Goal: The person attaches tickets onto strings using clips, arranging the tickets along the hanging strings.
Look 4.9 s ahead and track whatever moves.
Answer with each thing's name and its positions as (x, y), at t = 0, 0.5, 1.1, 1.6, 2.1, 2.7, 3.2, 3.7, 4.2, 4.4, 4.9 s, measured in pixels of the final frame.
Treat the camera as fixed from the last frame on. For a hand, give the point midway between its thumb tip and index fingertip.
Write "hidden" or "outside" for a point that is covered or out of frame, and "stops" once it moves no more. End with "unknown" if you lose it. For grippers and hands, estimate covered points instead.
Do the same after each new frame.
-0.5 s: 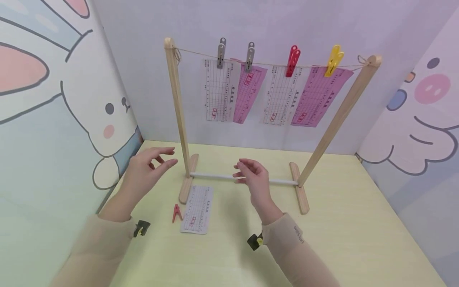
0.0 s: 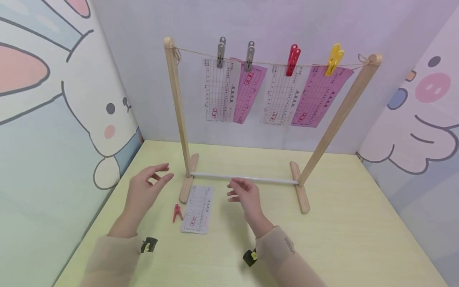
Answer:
red clothespin: (177, 212) (177, 212) (177, 212) (177, 209) (178, 208) (176, 208) (175, 206) (176, 205) (174, 197) (174, 192) (173, 175)
white paper ticket: (197, 209) (197, 209) (197, 209) (198, 209) (198, 207) (201, 209) (203, 210) (204, 210) (203, 205) (204, 199) (207, 189)
left hand: (167, 172) (168, 190) (172, 202) (176, 209) (175, 213) (172, 215) (171, 211) (170, 210) (166, 198) (165, 191) (164, 172)
right hand: (231, 183) (227, 193) (217, 201) (210, 203) (209, 204) (211, 206) (211, 208) (212, 210) (211, 205) (212, 199) (215, 188)

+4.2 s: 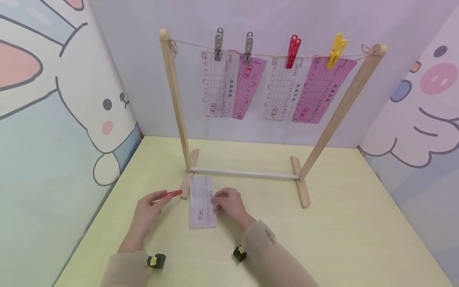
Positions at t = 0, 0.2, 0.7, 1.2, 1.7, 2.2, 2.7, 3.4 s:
red clothespin: (173, 194) (172, 189) (170, 173) (168, 146) (170, 118) (166, 81) (159, 57) (163, 17)
white paper ticket: (202, 202) (203, 196) (206, 186) (201, 166) (199, 138) (197, 111) (190, 91) (189, 79)
left hand: (166, 194) (165, 187) (163, 168) (162, 141) (166, 109) (161, 73) (153, 46) outside
right hand: (211, 201) (212, 196) (215, 185) (213, 166) (212, 139) (212, 114) (206, 94) (205, 81)

